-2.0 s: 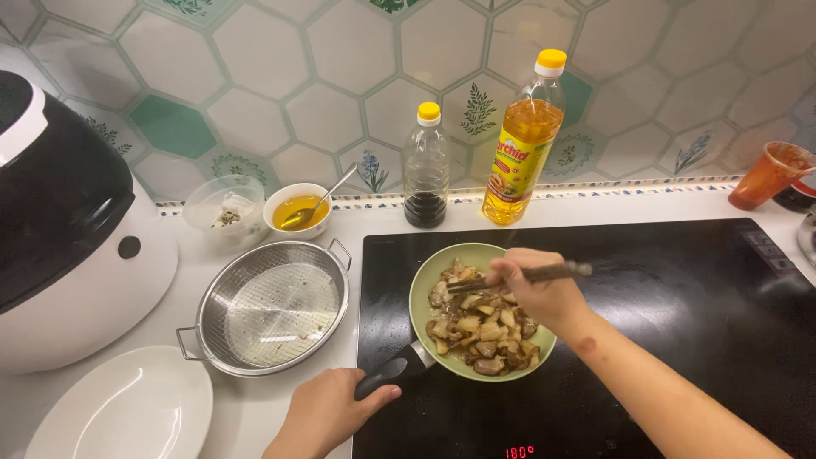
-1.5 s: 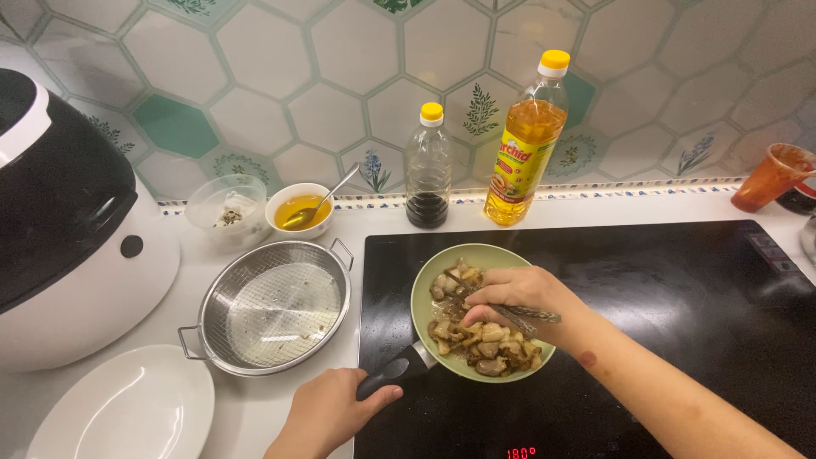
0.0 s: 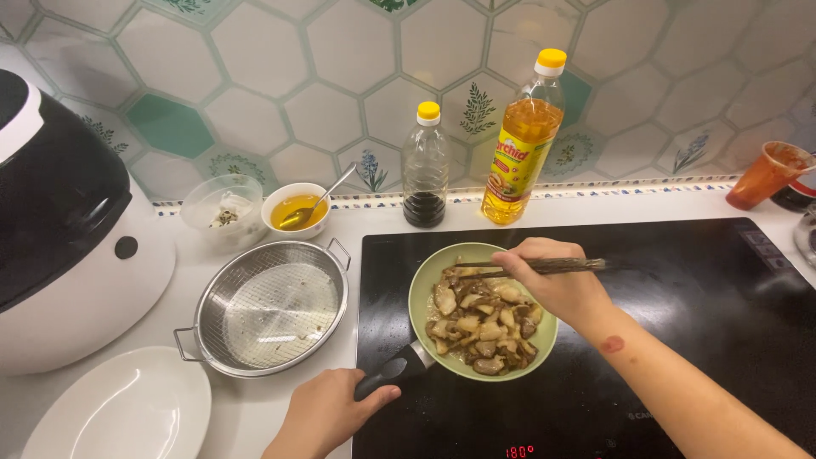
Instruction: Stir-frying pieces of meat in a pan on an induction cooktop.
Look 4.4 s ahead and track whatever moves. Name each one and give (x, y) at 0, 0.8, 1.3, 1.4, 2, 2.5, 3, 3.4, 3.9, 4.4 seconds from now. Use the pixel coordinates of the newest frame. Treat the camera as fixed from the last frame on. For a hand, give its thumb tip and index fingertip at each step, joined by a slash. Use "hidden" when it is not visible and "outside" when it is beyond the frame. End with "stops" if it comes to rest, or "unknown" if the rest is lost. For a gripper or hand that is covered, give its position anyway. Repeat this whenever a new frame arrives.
pair of dark wooden chopsticks: (529, 266) (583, 264) (566, 340) (553, 338) (601, 291) (576, 267) (525, 270) (589, 274) (578, 299) (602, 296)
left hand: (397, 395)/(353, 408) (395, 389)/(353, 403) (392, 388)/(361, 382) (395, 391)/(368, 380) (399, 394)/(364, 395) (397, 395)/(361, 390) (392, 392)/(356, 389) (393, 391)/(359, 387) (397, 392)/(368, 379) outside
right hand: (501, 261)/(503, 259) (550, 259)/(561, 264) (531, 355)/(542, 351) (520, 348)/(528, 344) (566, 296)/(572, 296) (548, 264)/(551, 262) (497, 262)/(501, 268) (554, 260)/(569, 270) (543, 281)/(561, 293) (572, 279)/(579, 296)

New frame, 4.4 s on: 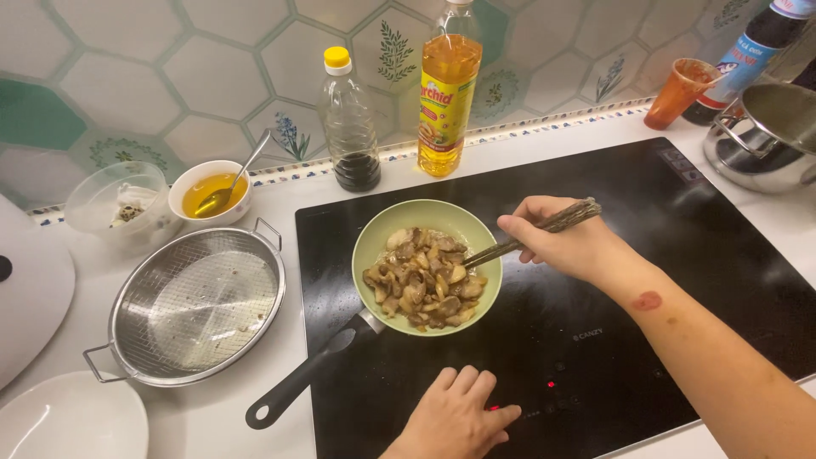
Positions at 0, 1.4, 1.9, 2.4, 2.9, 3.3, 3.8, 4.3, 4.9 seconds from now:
pair of dark wooden chopsticks: (533, 233) (502, 209) (469, 268) (474, 238) (493, 205) (481, 229) (516, 206) (474, 271) (490, 238)
left hand: (503, 440)/(516, 415) (335, 367)/(309, 371) (334, 368)/(306, 373) (333, 366)/(308, 369) (333, 367)/(309, 364) (333, 366)/(306, 373) (331, 365)/(303, 379) (333, 368)/(309, 374) (332, 367)/(311, 371)
right hand: (503, 221)/(513, 236) (479, 207)/(479, 205) (442, 273)/(449, 276) (455, 233)/(456, 241) (472, 189)/(466, 199) (457, 219)/(457, 231) (497, 197)/(496, 206) (447, 279)/(450, 278) (472, 224)/(472, 237)

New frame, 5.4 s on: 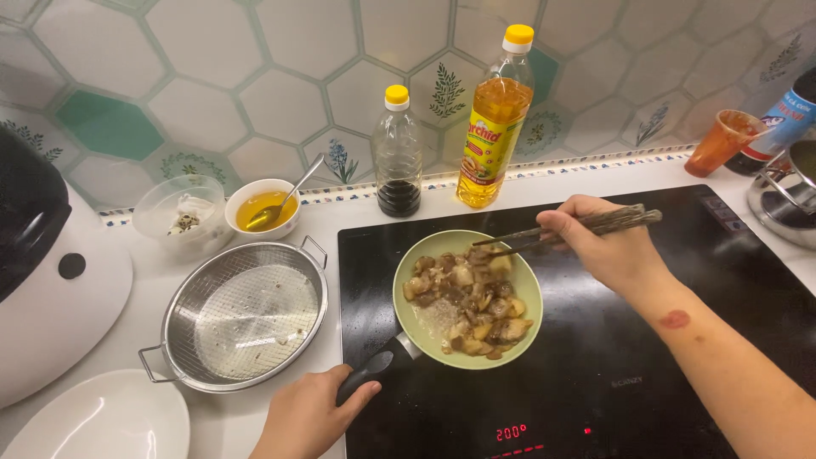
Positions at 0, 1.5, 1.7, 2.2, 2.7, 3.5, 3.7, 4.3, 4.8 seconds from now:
pair of dark wooden chopsticks: (566, 231) (528, 265) (532, 255) (511, 300) (519, 264) (545, 274) (559, 275) (561, 274) (536, 290)
browned meat pieces: (471, 300) (468, 307) (465, 307) (462, 309) (465, 309) (464, 309) (463, 310) (462, 300) (455, 294)
right hand: (548, 218)/(542, 225) (509, 261)/(509, 264) (518, 254)/(518, 255) (491, 302)/(492, 304) (498, 260)/(497, 265) (523, 262)/(527, 276) (543, 260)/(537, 275) (534, 256)/(551, 274) (516, 288)/(516, 291)

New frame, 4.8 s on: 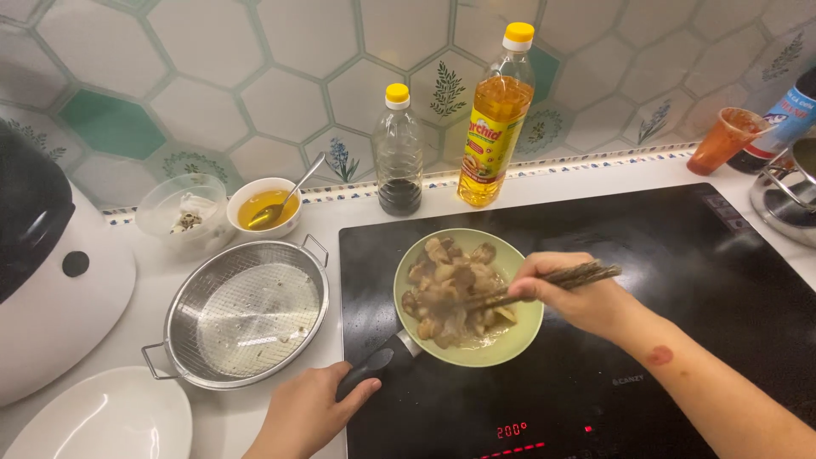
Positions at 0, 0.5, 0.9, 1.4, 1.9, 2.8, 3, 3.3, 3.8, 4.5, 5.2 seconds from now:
pair of dark wooden chopsticks: (538, 288) (559, 263) (532, 282) (512, 255) (547, 245) (564, 243) (537, 271) (518, 285) (511, 268) (540, 275) (561, 284)
browned meat pieces: (456, 292) (460, 296) (459, 298) (465, 312) (478, 302) (474, 304) (470, 309) (466, 310) (467, 309) (462, 316) (460, 308)
right hand: (519, 286)/(518, 289) (536, 252)/(535, 265) (515, 276)/(512, 283) (491, 248)/(495, 259) (523, 237)/(518, 243) (541, 235)/(541, 244) (516, 264)/(518, 268) (496, 281)/(495, 284) (490, 267)/(492, 266) (512, 266)/(522, 276) (540, 259)/(547, 276)

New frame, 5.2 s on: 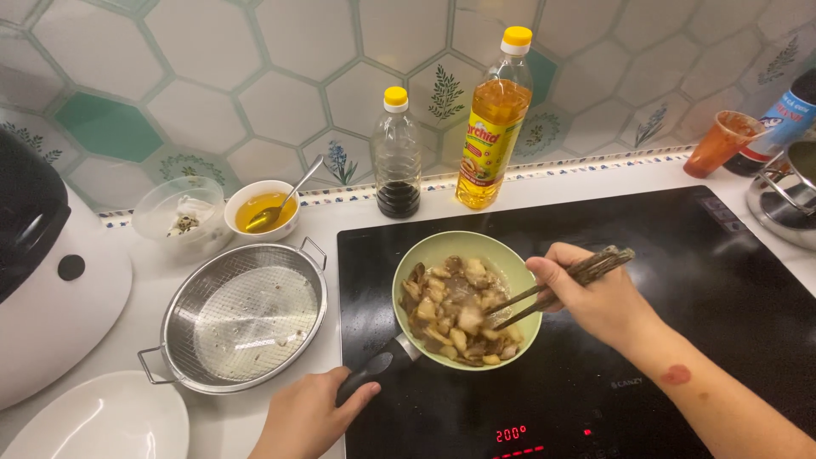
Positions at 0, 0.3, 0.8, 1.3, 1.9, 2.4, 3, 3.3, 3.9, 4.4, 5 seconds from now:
pair of dark wooden chopsticks: (558, 287) (554, 289) (554, 252) (519, 306) (523, 270) (566, 244) (533, 308) (578, 255) (527, 318) (558, 274) (550, 368)
browned meat pieces: (459, 311) (458, 311) (463, 303) (458, 303) (462, 311) (471, 304) (453, 309) (463, 301) (456, 299) stops
right hand: (538, 262)/(545, 279) (531, 272)/(534, 283) (536, 245)/(535, 247) (477, 313)/(483, 313) (502, 260)/(504, 272) (537, 234)/(532, 242) (509, 316)/(508, 311) (558, 246)/(558, 249) (511, 317)/(511, 319) (538, 257)/(539, 271) (511, 356)/(515, 364)

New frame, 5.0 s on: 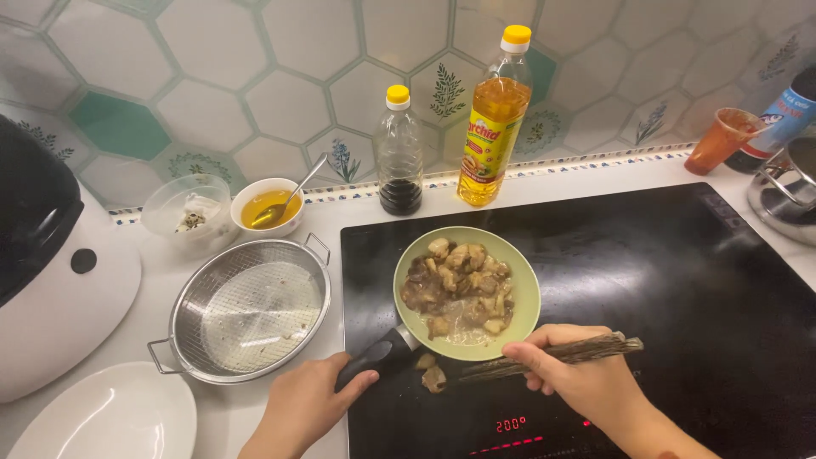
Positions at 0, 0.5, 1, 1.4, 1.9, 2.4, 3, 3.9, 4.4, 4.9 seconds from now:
pair of dark wooden chopsticks: (548, 358) (579, 304) (520, 255) (492, 289) (517, 267) (539, 261) (520, 303) (540, 276) (545, 266) (544, 274)
browned meat pieces: (455, 286) (455, 286) (456, 294) (451, 297) (459, 299) (461, 299) (457, 297) (469, 305) (466, 297) (463, 299)
left hand: (374, 378)/(343, 378) (373, 378)/(345, 374) (373, 377)/(348, 377) (375, 376)/(346, 386) (375, 378)/(346, 384) (375, 377)/(344, 383) (410, 387)/(403, 355) (371, 386)/(354, 345) (366, 383)/(346, 365) (366, 384)/(345, 364)
right hand: (510, 347)/(514, 355) (592, 267)/(571, 302) (509, 245)/(516, 250) (467, 285)/(472, 286) (499, 259)/(504, 262) (516, 258)/(526, 261) (502, 304)/(507, 304) (524, 271)/(532, 273) (518, 266)/(519, 265) (517, 270)/(519, 274)

